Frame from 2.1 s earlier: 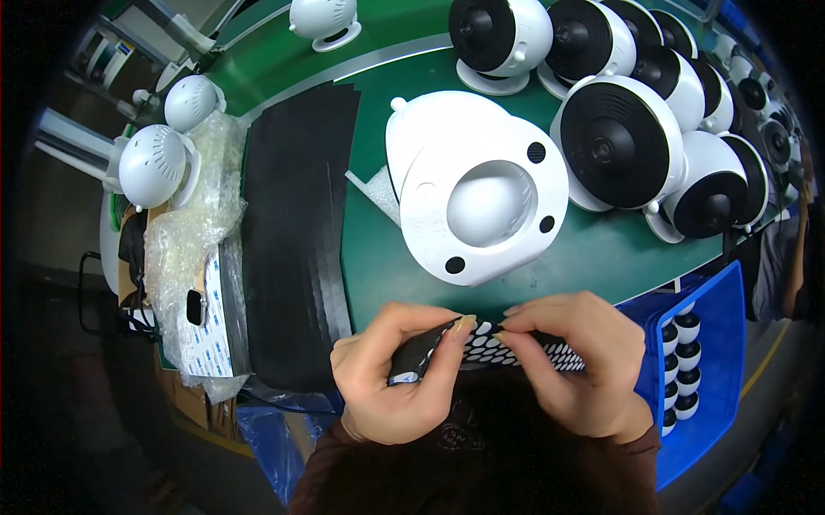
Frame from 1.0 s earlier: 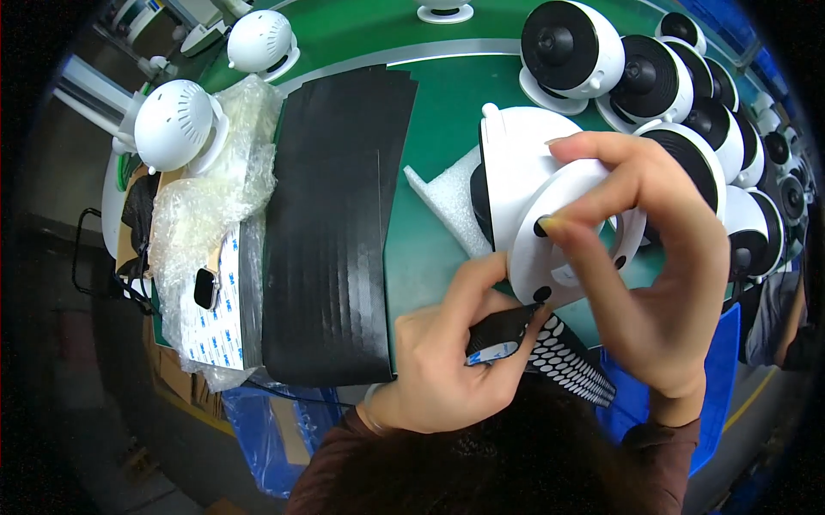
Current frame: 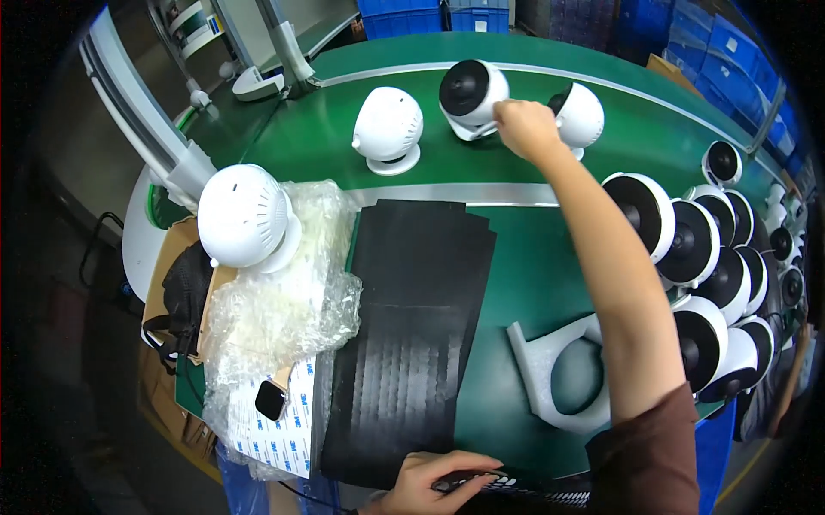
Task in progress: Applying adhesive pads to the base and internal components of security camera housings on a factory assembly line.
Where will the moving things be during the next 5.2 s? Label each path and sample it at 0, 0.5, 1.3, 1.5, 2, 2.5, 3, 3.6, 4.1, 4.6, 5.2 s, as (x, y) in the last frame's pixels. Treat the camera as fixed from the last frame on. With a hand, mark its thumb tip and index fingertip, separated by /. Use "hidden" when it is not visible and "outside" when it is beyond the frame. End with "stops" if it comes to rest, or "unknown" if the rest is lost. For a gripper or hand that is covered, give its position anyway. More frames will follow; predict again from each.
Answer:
white round camera housing: (473, 98) (708, 242) stops
white round camera housing: (388, 129) (388, 129) (587, 370) (594, 361) (595, 384) (595, 384) (595, 384) (595, 384) (604, 390) (604, 390) (610, 396)
3M sheet of black adhesive pads: (509, 484) (503, 487) (553, 485) (568, 482) (550, 489) (535, 503) (514, 479) (518, 486) (486, 486) (485, 488) (490, 492)
small black round pad: hidden hidden hidden hidden hidden hidden (568, 476) (565, 473) (564, 442) stops
left hand: (481, 476)/(487, 459) (494, 479)/(497, 472) (542, 454)/(529, 451) (550, 447)/(537, 445) (542, 479)/(543, 465) outside/(519, 464) (522, 490)/(518, 461) (531, 499)/(523, 470) (526, 511)/(542, 434) (525, 506)/(551, 430) (526, 508)/(541, 501)
right hand: (501, 122)/(498, 120) (440, 143)/(452, 93) (592, 336)/(586, 302) (593, 317)/(584, 298) (571, 486)/(577, 475) (593, 499)/(597, 481) (574, 479)/(588, 478) (574, 477)/(589, 471) (591, 441)/(594, 437) (591, 441)/(597, 442) (585, 449)/(591, 442)

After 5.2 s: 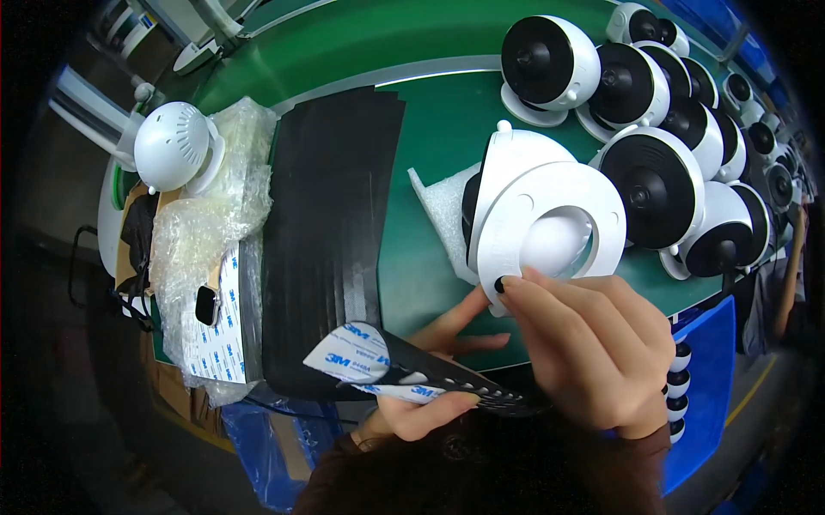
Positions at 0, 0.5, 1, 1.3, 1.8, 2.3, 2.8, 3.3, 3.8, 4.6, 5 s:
3M sheet of black adhesive pads: (419, 373) (423, 374) (421, 405) (422, 429) (424, 453) (440, 385) (455, 422) (455, 423) (437, 423) (419, 409) (404, 444)
small black round pad: (501, 285) (495, 284) (493, 278) (499, 310) (506, 367) (536, 295) (500, 285) (501, 285) (499, 283) (546, 256) (473, 341)
left hand: (469, 396)/(496, 390) (464, 386)/(471, 320) (487, 421)/(479, 302) (496, 427)/(485, 307) (487, 445)/(502, 423) (494, 399)/(465, 297) (516, 408)/(498, 270) (512, 407)/(503, 279) (499, 407)/(485, 274) (489, 398)/(492, 349) (489, 425)/(504, 409)
right hand: (537, 307)/(532, 283) (550, 285)/(546, 264) (536, 312)/(526, 275) (565, 314)/(572, 290) (528, 365)/(536, 339) (557, 308)/(562, 301) (545, 289)/(543, 282) (539, 286)/(542, 284) (553, 262)/(560, 240) (561, 285)/(554, 262) (520, 353)/(520, 332)

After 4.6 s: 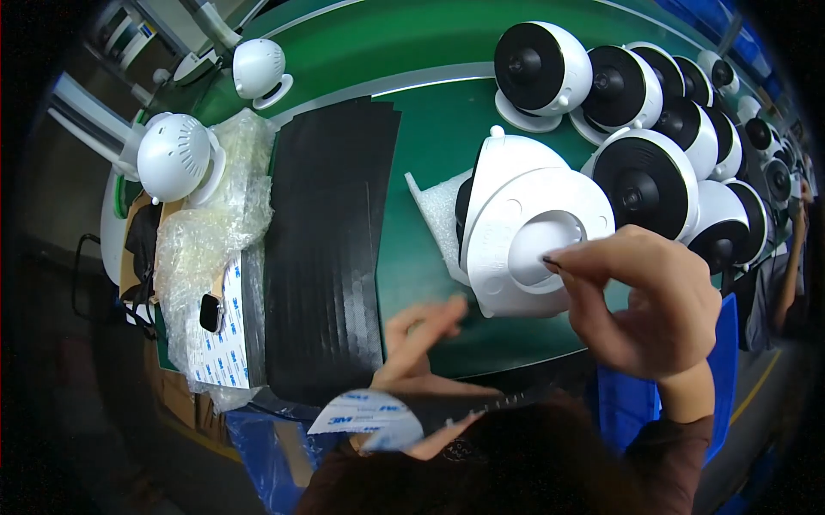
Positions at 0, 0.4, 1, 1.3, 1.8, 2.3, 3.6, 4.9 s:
3M sheet of black adhesive pads: (425, 417) (411, 452) (452, 448) (475, 442) (493, 446) (425, 369) (447, 388) (447, 374)
small black round pad: (550, 265) (478, 349) (532, 317) (510, 299) (514, 298) (469, 320) stops
small black round pad: hidden hidden hidden hidden hidden hidden (516, 355) (572, 290)
left hand: (495, 405)/(498, 357) (495, 431)/(510, 416) (509, 397)/(507, 341) (506, 388)/(516, 344) (511, 428)/(532, 393) (426, 389)/(444, 345) (476, 387)/(471, 358) (460, 375)/(455, 320)
right hand: (565, 293)/(559, 272) (526, 361)/(526, 341) (553, 327)/(554, 319) (544, 296)/(546, 291) (545, 291)/(549, 290) (570, 353)/(581, 308) (535, 364)/(545, 357) (610, 280)/(613, 264)

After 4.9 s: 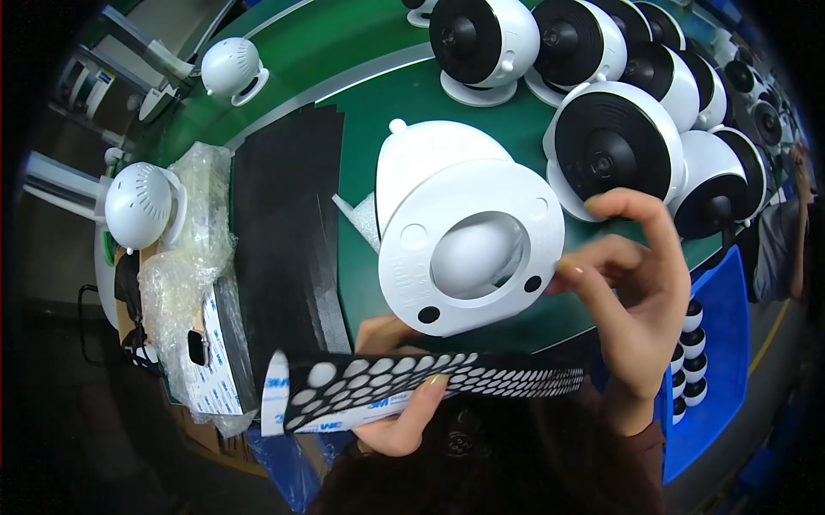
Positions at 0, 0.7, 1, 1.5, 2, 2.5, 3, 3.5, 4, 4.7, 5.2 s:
white round camera housing: (467, 229) (465, 226) (465, 226) (468, 228) (462, 227) (458, 227) (460, 224) (455, 225) (455, 225) (457, 217) (454, 211)
3M sheet of black adhesive pads: (412, 384) (397, 415) (409, 404) (412, 376) (405, 371) (400, 369) (399, 366) (382, 405) (386, 412) (394, 371) (382, 375)
small black round pad: hidden (471, 380) (476, 370) (552, 222) (539, 220) (538, 223) (537, 213) stops
small black round pad: hidden hidden hidden hidden hidden hidden hidden (466, 375) (466, 365) (453, 259) (422, 238)
left hand: (429, 383)/(414, 328) (424, 414)/(392, 376) (424, 403)/(361, 365) (425, 380)/(391, 310) (427, 367)/(401, 315) (420, 364)/(403, 324) (413, 369)/(395, 330) (392, 402)/(352, 358) (411, 416)/(348, 374) (418, 366)/(374, 277) (435, 374)/(455, 330)
right hand: (577, 268)/(578, 249) (493, 384)/(498, 378) (496, 373)/(504, 364) (583, 219)/(583, 213) (565, 213)/(569, 209) (560, 216)/(566, 211) (599, 183)/(585, 158) (488, 383)/(488, 369) (486, 369)/(494, 364) (506, 258)/(507, 242) (458, 230)/(462, 223)

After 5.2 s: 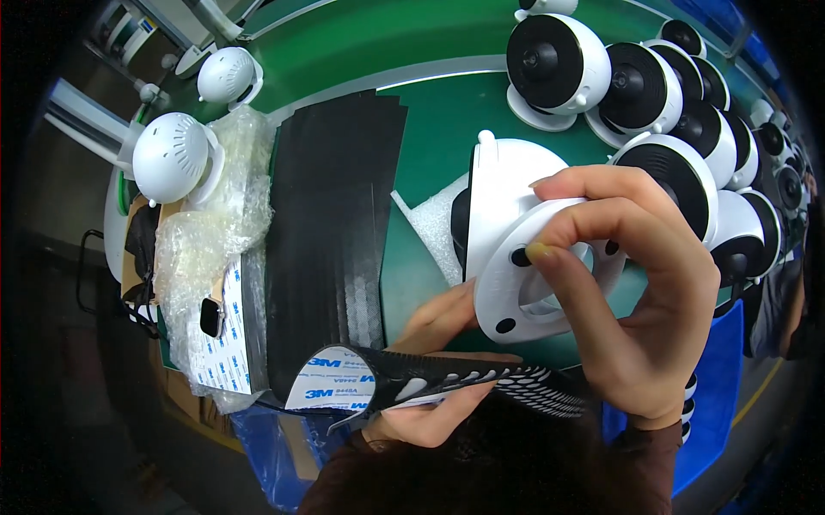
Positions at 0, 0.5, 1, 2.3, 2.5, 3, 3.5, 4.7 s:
white round camera housing: (535, 234) (536, 236) (536, 237) (696, 20) stops
white round camera housing: (229, 77) (229, 77) (229, 77) (229, 77) outside (469, 204) (464, 215) (464, 215)
3M sheet of black adhesive pads: (432, 381) (435, 374) (408, 400) (326, 386) (337, 388) (372, 360) (442, 312) (374, 317)
left hand: (485, 385)/(510, 345) (486, 379)/(510, 335) (442, 408)/(453, 339) (366, 397)/(372, 376) (349, 379)/(354, 362) (374, 353)/(349, 301) (432, 310)/(402, 271) (354, 329)/(293, 273)
right hand: (554, 257)/(563, 252) (548, 260)/(565, 250) (520, 237)/(503, 217) (326, 57)/outside (306, 44)/outside (485, 108)/(481, 130) unknown

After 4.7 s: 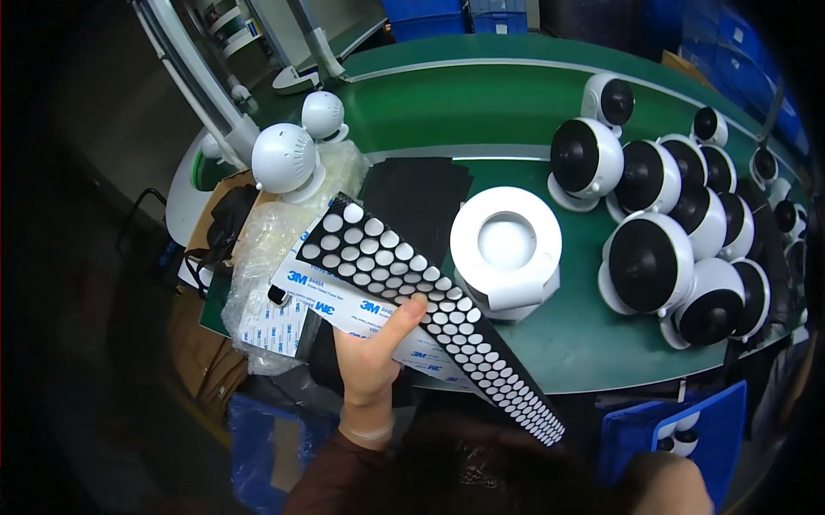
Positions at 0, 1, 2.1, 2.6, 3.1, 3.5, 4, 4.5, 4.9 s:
3M sheet of black adhesive pads: (419, 306) (415, 344) (386, 312) (397, 378) (404, 352) (398, 332) (398, 351) (408, 341) (400, 357)
left hand: (406, 310)/(374, 269) (445, 354)/(431, 322) (388, 312)/(373, 288) (432, 372)/(422, 349) (435, 359)/(419, 332) (431, 352)/(401, 315) (429, 357)/(377, 317) (428, 353)/(393, 310) (433, 359)/(391, 325)

